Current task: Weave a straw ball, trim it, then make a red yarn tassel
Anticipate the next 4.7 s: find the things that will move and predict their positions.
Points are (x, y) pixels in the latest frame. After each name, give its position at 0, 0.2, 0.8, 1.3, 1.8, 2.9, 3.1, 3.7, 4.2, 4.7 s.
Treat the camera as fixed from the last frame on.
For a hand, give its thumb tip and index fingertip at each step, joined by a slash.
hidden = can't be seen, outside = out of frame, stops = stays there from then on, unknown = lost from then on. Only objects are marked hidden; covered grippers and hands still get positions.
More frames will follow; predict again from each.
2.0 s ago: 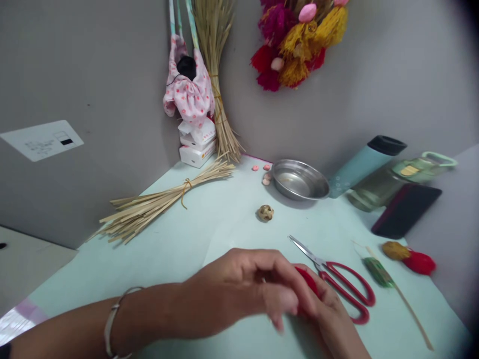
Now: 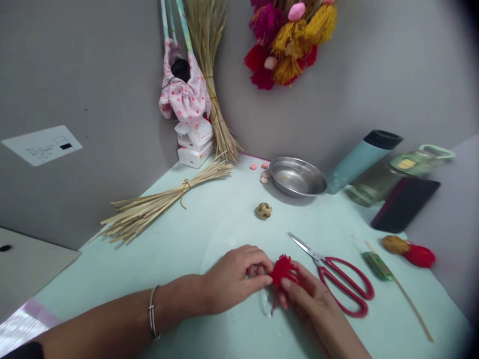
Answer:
red yarn tassel: (284, 273) (278, 289) (287, 285) (284, 293) (271, 257) (269, 260) (267, 258) (268, 259) (270, 264) (272, 262)
left hand: (272, 281)/(271, 279) (270, 283)/(271, 281) (269, 261)/(256, 270) (280, 297)/(268, 276) (269, 254)/(257, 257) (278, 280)/(268, 275) (274, 277)/(268, 272) (277, 282)/(269, 276) (274, 287)/(275, 276) (281, 282)/(273, 271)
right hand: (282, 273)/(280, 270) (285, 289)/(295, 251) (283, 274)/(272, 274) (274, 280)/(272, 298) (302, 265)/(297, 282) (280, 280)/(280, 296) (280, 282)/(275, 279) (281, 280)/(281, 296) (276, 285)/(277, 267) (278, 281)/(279, 279)

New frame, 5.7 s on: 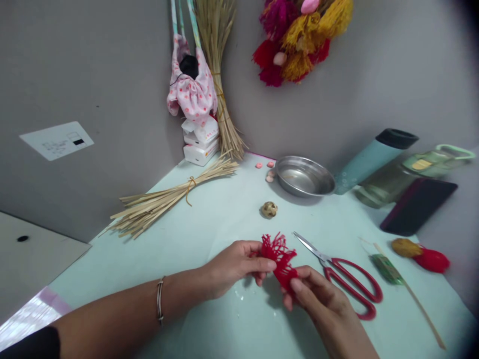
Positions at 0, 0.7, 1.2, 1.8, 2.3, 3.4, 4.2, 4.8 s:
red yarn tassel: (278, 260) (276, 260) (279, 267) (277, 262) (285, 299) (286, 287) (284, 300) (269, 291)
left hand: (281, 266)/(275, 266) (282, 269)/(276, 267) (288, 284)/(283, 276) (277, 262)/(272, 265) (294, 320)/(281, 298) (280, 288)/(279, 270) (282, 295)/(277, 284) (285, 276)/(279, 276)
right hand: (290, 276)/(286, 284) (293, 283)/(291, 292) (294, 282)/(294, 295) (301, 276)/(292, 271) (288, 283)/(285, 287) (290, 282)/(285, 279) (287, 283)/(284, 283) (285, 277)/(283, 280)

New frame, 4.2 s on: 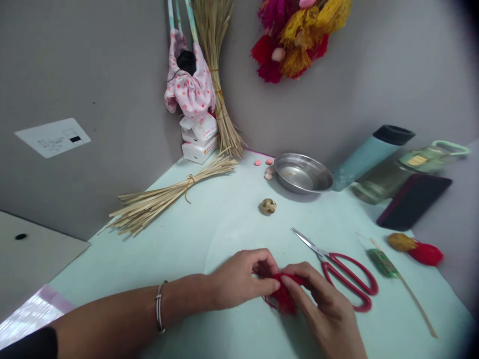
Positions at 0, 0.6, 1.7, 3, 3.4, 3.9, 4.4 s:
red yarn tassel: (283, 293) (268, 285) (263, 287) (264, 297) (263, 292) (267, 288) (264, 286)
left hand: (281, 289)/(276, 279) (283, 270)/(278, 270) (286, 276)/(277, 273) (280, 284)/(277, 280) (277, 274)/(274, 274) (283, 268)/(275, 269) (278, 259)/(271, 265)
right hand: (285, 277)/(282, 277) (284, 271)/(282, 274) (287, 273)/(284, 294) (276, 280)/(283, 287) (276, 279)/(283, 290) (279, 275)/(284, 287) (278, 275)/(280, 290)

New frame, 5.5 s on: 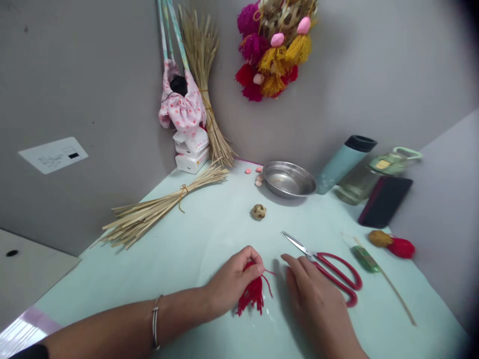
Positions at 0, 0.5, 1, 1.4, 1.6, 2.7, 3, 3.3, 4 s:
red yarn tassel: (251, 290) (258, 309) (257, 296) (259, 299) (257, 301) (257, 300) (256, 300) (256, 297) (259, 292)
left hand: (266, 266)/(260, 271) (285, 293)/(273, 289) (274, 271)/(267, 276) (276, 280)/(267, 278) (274, 283)/(268, 281) (270, 282)/(267, 280) (266, 287)/(265, 282) (270, 279)/(265, 276) (271, 267)/(262, 270)
right hand: (288, 273)/(279, 261) (280, 271)/(281, 287) (275, 272)/(279, 292) (272, 276)/(277, 286) (270, 280)/(276, 290) (269, 276)/(274, 281) (267, 281)/(272, 278) (268, 281)/(273, 279) (271, 275)/(270, 278)

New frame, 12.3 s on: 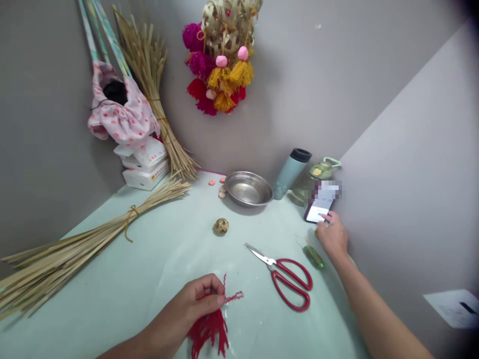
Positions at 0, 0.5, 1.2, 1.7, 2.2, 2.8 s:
right hand: (317, 216)/(323, 211) (326, 213)/(334, 207) (326, 199)/(335, 194) (325, 201)/(333, 195) (323, 201)/(331, 196) (326, 196)/(334, 191)

